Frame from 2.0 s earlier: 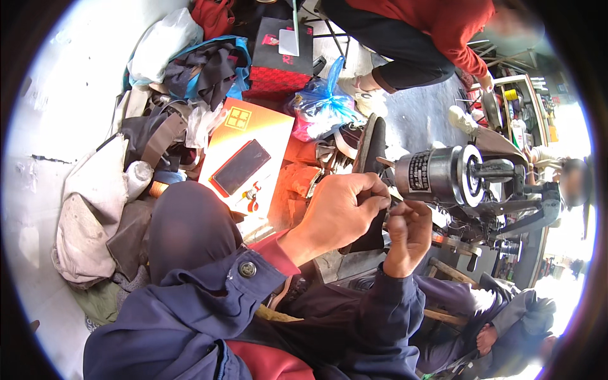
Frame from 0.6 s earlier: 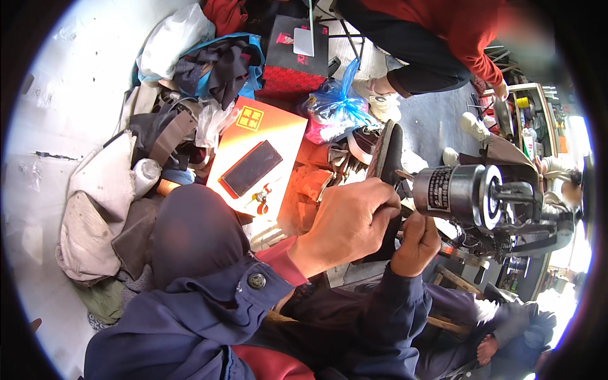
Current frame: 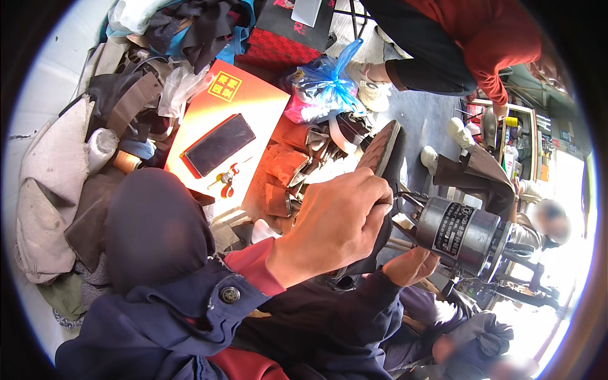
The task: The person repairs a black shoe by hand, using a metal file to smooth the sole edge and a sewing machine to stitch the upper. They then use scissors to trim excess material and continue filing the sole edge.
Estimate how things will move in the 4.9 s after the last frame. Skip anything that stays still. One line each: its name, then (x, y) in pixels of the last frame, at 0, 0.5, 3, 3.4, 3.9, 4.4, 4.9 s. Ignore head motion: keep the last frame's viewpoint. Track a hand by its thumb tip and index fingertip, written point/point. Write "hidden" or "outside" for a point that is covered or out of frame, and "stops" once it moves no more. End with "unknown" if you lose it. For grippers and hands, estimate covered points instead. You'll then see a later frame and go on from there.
right hand: (430, 241)/(431, 227) (428, 241)/(428, 228) (425, 241)/(430, 230) (423, 240)/(432, 230) (406, 237)/(419, 220) (386, 213)/(401, 202) (387, 220)/(400, 204)

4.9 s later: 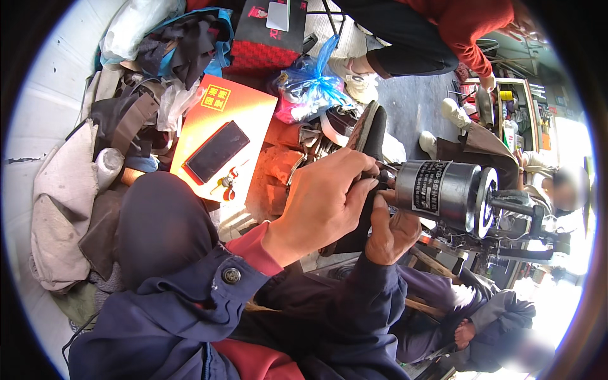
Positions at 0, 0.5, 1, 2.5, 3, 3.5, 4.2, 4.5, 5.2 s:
black cloth shoe: (366, 171) (366, 171) (366, 171) (350, 206) (358, 211) (352, 220) (340, 218) (343, 209) (328, 204)
sewing machine's metal hand wheel: hidden (452, 251) (435, 238) (442, 242) stops
thin sewing thread: (380, 180) (368, 176) (349, 172) hidden hidden hidden hidden hidden hidden
left hand: (368, 182)/(372, 175) (356, 177)/(358, 174) (343, 171)/(342, 170) (346, 179)/(331, 137) (351, 177)/(356, 153) (342, 171)/(351, 165) (332, 159)/(343, 174) (318, 153)/(337, 163) (311, 148)/(323, 149)
right hand: (379, 199)/(389, 182) (405, 231)/(412, 225) (448, 253)/(444, 256) (360, 179)/(368, 167) (356, 181)/(368, 162) (353, 183)/(370, 171) (352, 183)/(381, 170) (350, 234)/(357, 212) (346, 206)/(341, 190)

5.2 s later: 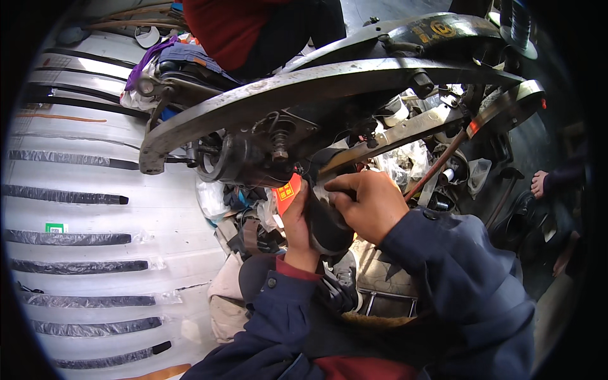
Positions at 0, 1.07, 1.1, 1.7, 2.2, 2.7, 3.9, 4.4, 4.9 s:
black cloth shoe: (325, 207) (334, 207) (335, 207) (349, 188) (346, 178) (339, 184) (334, 189) stops
sewing machine's metal hand wheel: (506, 108) (506, 108) (506, 108) (506, 108) (506, 108) (518, 103) (515, 105) (519, 104) (503, 111)
left hand: (295, 185)/(313, 173) (313, 181)/(318, 161) (314, 180)/(320, 162) (335, 170)/(316, 147) (334, 169)/(314, 145) (327, 170)/(318, 147) (324, 171)/(327, 159) (323, 172)/(322, 152) (329, 176)/(309, 146)
right hand: (336, 198)/(333, 188) (329, 188)/(324, 180) (331, 188)/(326, 182) (356, 164)/(354, 144) (372, 140)/(372, 137) (498, 140)/(504, 146) (499, 139)/(502, 147) (503, 139)/(504, 141) (421, 161)/(413, 168)

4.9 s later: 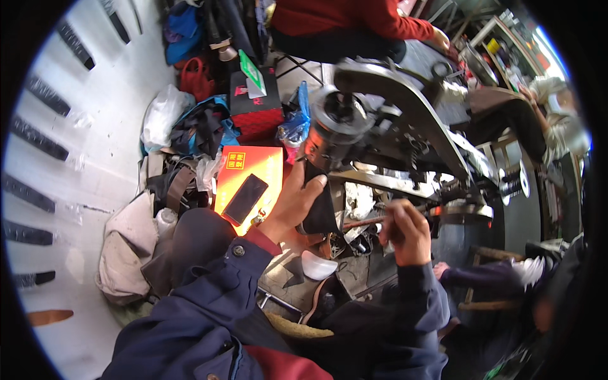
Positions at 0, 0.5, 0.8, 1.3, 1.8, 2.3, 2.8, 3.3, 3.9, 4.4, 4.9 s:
right hand: (398, 210)/(387, 211) (388, 159)/(377, 161) (382, 142)/(376, 151) (394, 166)/(379, 177) (429, 222)/(430, 227) (472, 223)/(471, 225) (472, 223)/(469, 227) (460, 224)/(456, 228) (435, 226)/(431, 233) stops

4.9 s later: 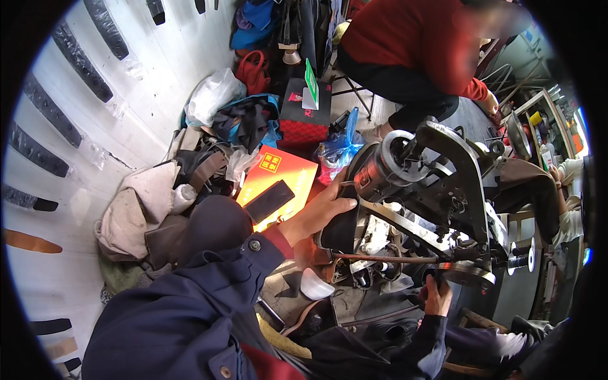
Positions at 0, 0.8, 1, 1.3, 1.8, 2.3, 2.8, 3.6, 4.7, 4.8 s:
black cloth shoe: (346, 209) (353, 199) (355, 201) (357, 200) (355, 202) (352, 201) (350, 206) (351, 207) (347, 202) (347, 203)
left hand: (355, 205)/(356, 166) (359, 203)/(359, 168) (361, 203)/(353, 167) (364, 204)/(356, 170) (362, 203)/(358, 169) (359, 204)/(353, 169) (358, 207)/(352, 170) (359, 205)/(348, 150) (358, 216)/(343, 173) (355, 208)/(344, 171)
right hand: (436, 279)/(434, 283) (424, 280)/(422, 291) (402, 276)/(403, 268) (391, 207)/(396, 202) (380, 264)/(387, 236) (436, 273)/(434, 277) (443, 282)/(442, 284) (429, 276)/(428, 283) (434, 279)/(434, 285) (431, 275)/(429, 283)

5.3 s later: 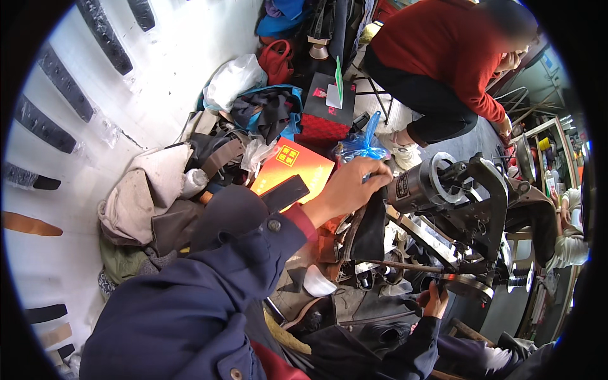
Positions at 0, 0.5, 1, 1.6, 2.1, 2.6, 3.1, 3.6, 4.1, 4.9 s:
left hand: (387, 185)/(388, 175) (377, 200)/(379, 197) (359, 187)/(355, 179) (385, 217)/(402, 176) (378, 209)/(370, 193) (376, 213)/(364, 189) (375, 215)/(364, 191) (376, 217)/(362, 188) (379, 222)/(369, 193) (379, 224)/(363, 191)
right hand: (434, 281)/(431, 287) (435, 281)/(432, 286) (437, 280)/(432, 288) (437, 281)/(433, 289) (466, 294)/(466, 291) (467, 296)/(464, 297) (474, 300)/(472, 299) (473, 301)/(473, 299) (471, 298)/(469, 301) (464, 295)/(461, 298)

